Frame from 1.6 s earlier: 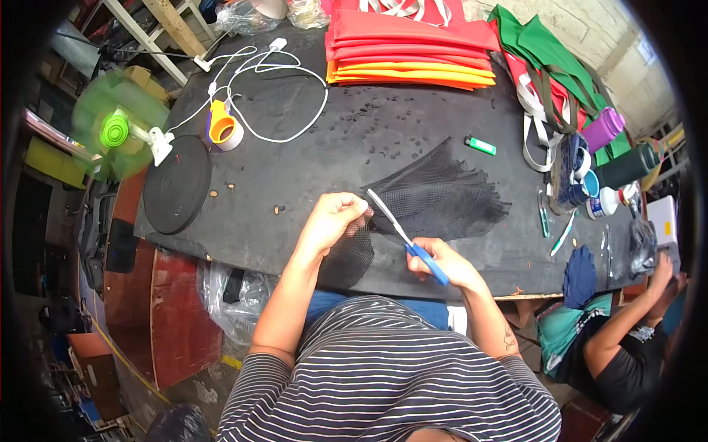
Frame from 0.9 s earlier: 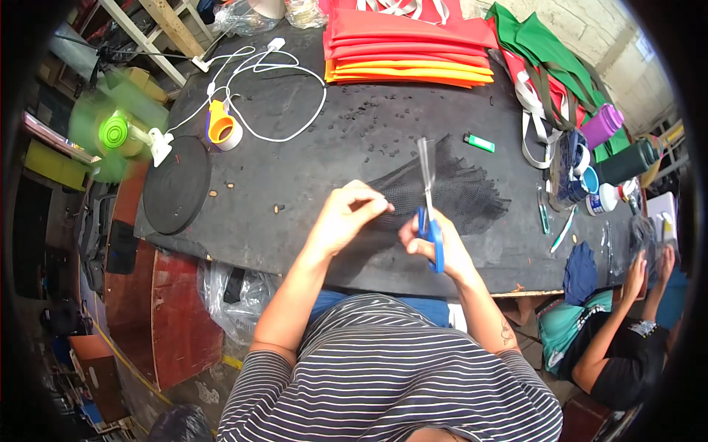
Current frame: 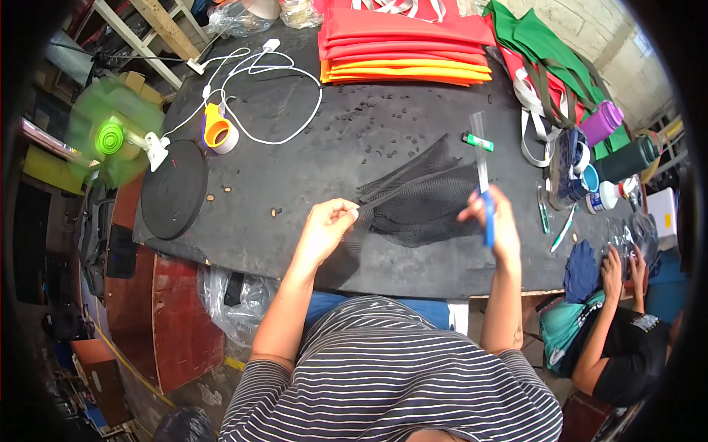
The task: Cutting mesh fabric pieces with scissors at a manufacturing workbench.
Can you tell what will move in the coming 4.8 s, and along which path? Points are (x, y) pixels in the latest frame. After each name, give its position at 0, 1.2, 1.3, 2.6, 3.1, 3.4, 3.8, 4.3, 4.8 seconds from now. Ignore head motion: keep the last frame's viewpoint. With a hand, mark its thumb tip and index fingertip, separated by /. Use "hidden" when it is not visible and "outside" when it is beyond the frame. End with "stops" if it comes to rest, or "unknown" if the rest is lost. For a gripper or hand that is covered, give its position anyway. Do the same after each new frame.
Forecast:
blue-handled scissors: (485, 190) (397, 252) (397, 253) (406, 240) (556, 164) (536, 153) (427, 250) (406, 251) (405, 252)
black mesh fabric strip: (352, 234) (338, 249) (339, 249) (350, 248) (416, 235) (356, 253) (344, 254) stops
left hand: (357, 212)/(360, 215) (351, 205)/(356, 211) (351, 204)/(356, 210) (361, 205)/(366, 209) (392, 254)/(393, 254) (374, 221)/(377, 228) (363, 210)/(366, 220) (362, 217)/(369, 225) (365, 216)/(370, 226)
right hand: (469, 203)/(473, 204) (389, 271)/(397, 274) (390, 272)/(395, 274) (388, 261)/(398, 259) (523, 165)/(532, 153) (507, 151)/(524, 158) (423, 270)/(427, 273) (402, 266)/(408, 274) (399, 268)/(406, 274)

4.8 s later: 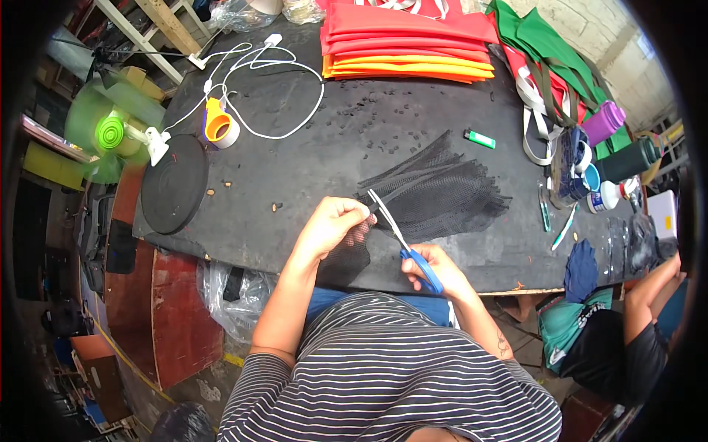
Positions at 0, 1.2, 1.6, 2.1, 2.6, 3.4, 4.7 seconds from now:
blue-handled scissors: (407, 248) (428, 219) (560, 162) (451, 215) (403, 245) (396, 247) (578, 155)
black mesh fabric strip: (350, 252) (370, 240) (421, 228) (345, 249) (348, 249) (349, 248) (416, 217)
left hand: (367, 211)/(372, 221) (385, 212)/(386, 212) (387, 253)/(389, 250) (361, 205)/(364, 210) (363, 207)/(368, 210) (361, 203)/(365, 208) (362, 237)/(368, 246)
right hand: (401, 263)/(407, 270) (397, 251)/(411, 235) (526, 159)/(532, 155) (441, 238)/(442, 233) (400, 261)/(403, 269) (390, 263)/(397, 268) (548, 158)/(556, 154)

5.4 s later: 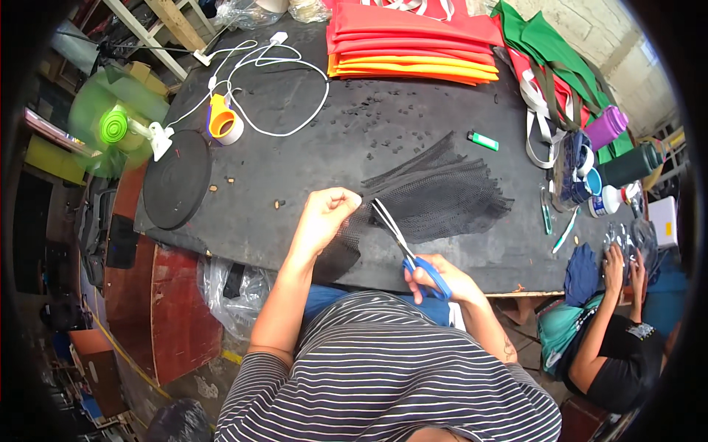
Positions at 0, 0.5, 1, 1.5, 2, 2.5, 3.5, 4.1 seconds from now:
blue-handled scissors: (409, 254) (402, 244) (399, 246) (399, 244) (513, 181) (574, 161) (435, 252) (405, 258)
black mesh fabric strip: (343, 245) (344, 245) (343, 244) (347, 245) (426, 216) (446, 212) (371, 219) (373, 221)
tangle of reddish thread: hidden hidden hidden hidden hidden (356, 284) (345, 268) (345, 268)
left hand: (360, 200)/(360, 206) (359, 201)/(360, 207) (357, 198)/(359, 203) (362, 200)/(364, 204) (406, 229)/(404, 226) (381, 237)/(384, 220) (365, 214)/(369, 222) (366, 213)/(375, 221)
right hand: (412, 272)/(415, 282) (397, 259)/(405, 268) (396, 265)/(403, 270) (390, 262)/(399, 269) (471, 187)/(482, 179) (546, 165)/(553, 159) (429, 273)/(430, 274) (401, 274)/(401, 279)

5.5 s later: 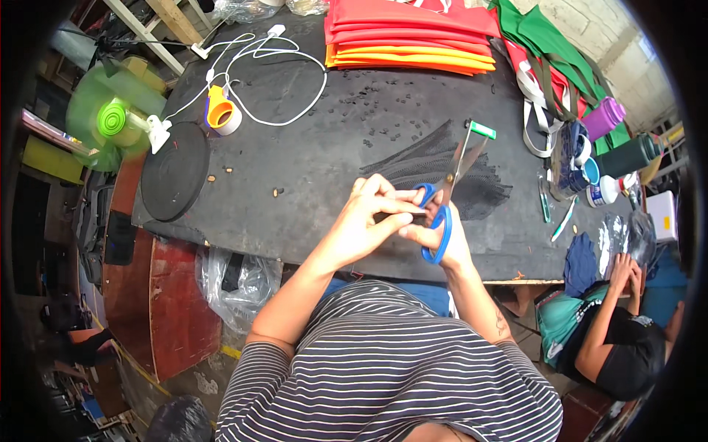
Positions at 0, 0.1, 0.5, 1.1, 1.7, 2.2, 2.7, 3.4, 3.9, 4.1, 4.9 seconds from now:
blue-handled scissors: (445, 199) (450, 194) (571, 188) (572, 104) (561, 118) (583, 115) (571, 167) (501, 179) (492, 179) (472, 178) (418, 250)
black mesh fabric strip: (398, 234) (404, 231) (470, 214) (418, 200) (409, 218) (424, 201) (448, 226) (417, 192) (408, 199) (399, 190) (361, 227)
left hand: (407, 222)/(414, 208) (416, 215)/(424, 198) (384, 255)/(382, 245) (374, 281)/(391, 266) (236, 354)/(232, 347) (380, 246)/(370, 211) (388, 236)/(385, 235) (384, 206)/(381, 198) (380, 209)/(380, 206) (378, 196)/(376, 200) (377, 192)/(379, 195)
right hand: (401, 227)/(416, 203) (407, 215)/(423, 202) (539, 175)/(557, 170) (529, 110)/(546, 103) (531, 117)/(539, 113) (545, 106)/(555, 98) (546, 159)/(563, 161) (497, 173)/(476, 178) (486, 171)/(473, 185) (464, 173)/(460, 187) (415, 262)/(417, 275)

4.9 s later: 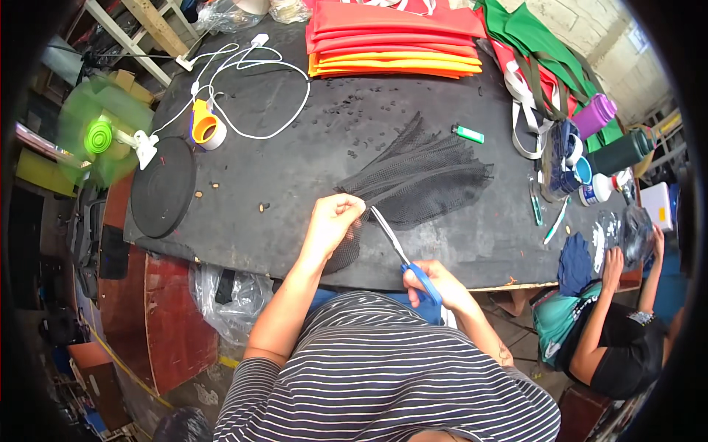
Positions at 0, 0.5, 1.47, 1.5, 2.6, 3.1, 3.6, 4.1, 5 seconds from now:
blue-handled scissors: (406, 262) (395, 252) (389, 254) (389, 254) (601, 161) (607, 179) (527, 152) (394, 263) (385, 252)
black mesh fabric strip: (347, 241) (343, 243) (343, 243) (342, 243) (442, 214) (441, 223) (360, 224) (337, 240) (337, 241)
left hand: (362, 205)/(364, 208) (361, 205)/(363, 208) (360, 205)/(360, 209) (360, 205)/(360, 209) (371, 240)/(375, 219) (409, 257)/(418, 249) (357, 212)/(358, 210) (348, 199)/(355, 204) (348, 204)/(355, 205)
right hand: (403, 274)/(407, 287) (392, 261)/(398, 276) (387, 268)/(394, 274) (386, 268)/(394, 274) (568, 152)/(582, 143) (576, 165)/(590, 152) (506, 143)/(522, 152) (396, 274)/(396, 283) (381, 264)/(389, 271)

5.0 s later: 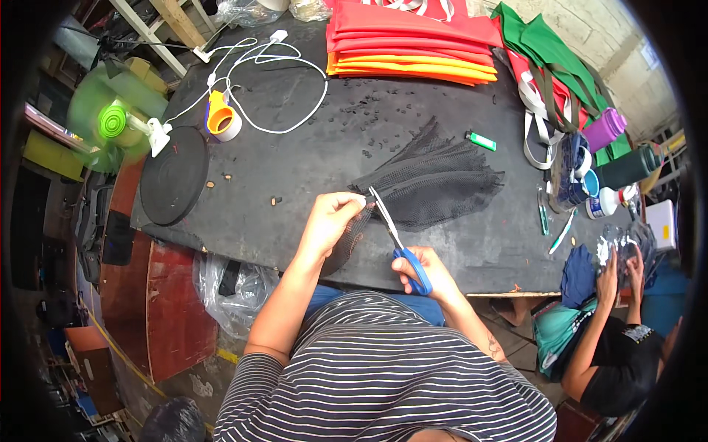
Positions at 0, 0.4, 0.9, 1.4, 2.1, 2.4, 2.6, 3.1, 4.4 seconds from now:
blue-handled scissors: (402, 248) (403, 251) (399, 252) (417, 248) (513, 226) stops
black mesh fabric strip: (348, 239) (346, 237) (348, 242) (346, 244) (380, 208) (389, 205) (388, 208) (381, 211) (382, 211)
small green thread snips: (542, 212) (542, 212) (542, 212) (542, 212) (542, 212) (543, 205) (487, 201) (416, 206) (416, 206)
left hand: (361, 203)/(368, 204) (358, 199)/(363, 202) (366, 203)/(370, 209) (364, 201)/(367, 205) (378, 203)/(376, 194) (383, 194)/(382, 192) (383, 196)/(384, 196) stops
right hand: (390, 263)/(398, 271) (397, 259)/(395, 270) (392, 264)/(395, 273) (400, 264)/(406, 269) (534, 231)/(541, 226) (543, 217)/(545, 215) (492, 208)/(489, 196) (408, 216)/(417, 202) (408, 214)/(417, 201)

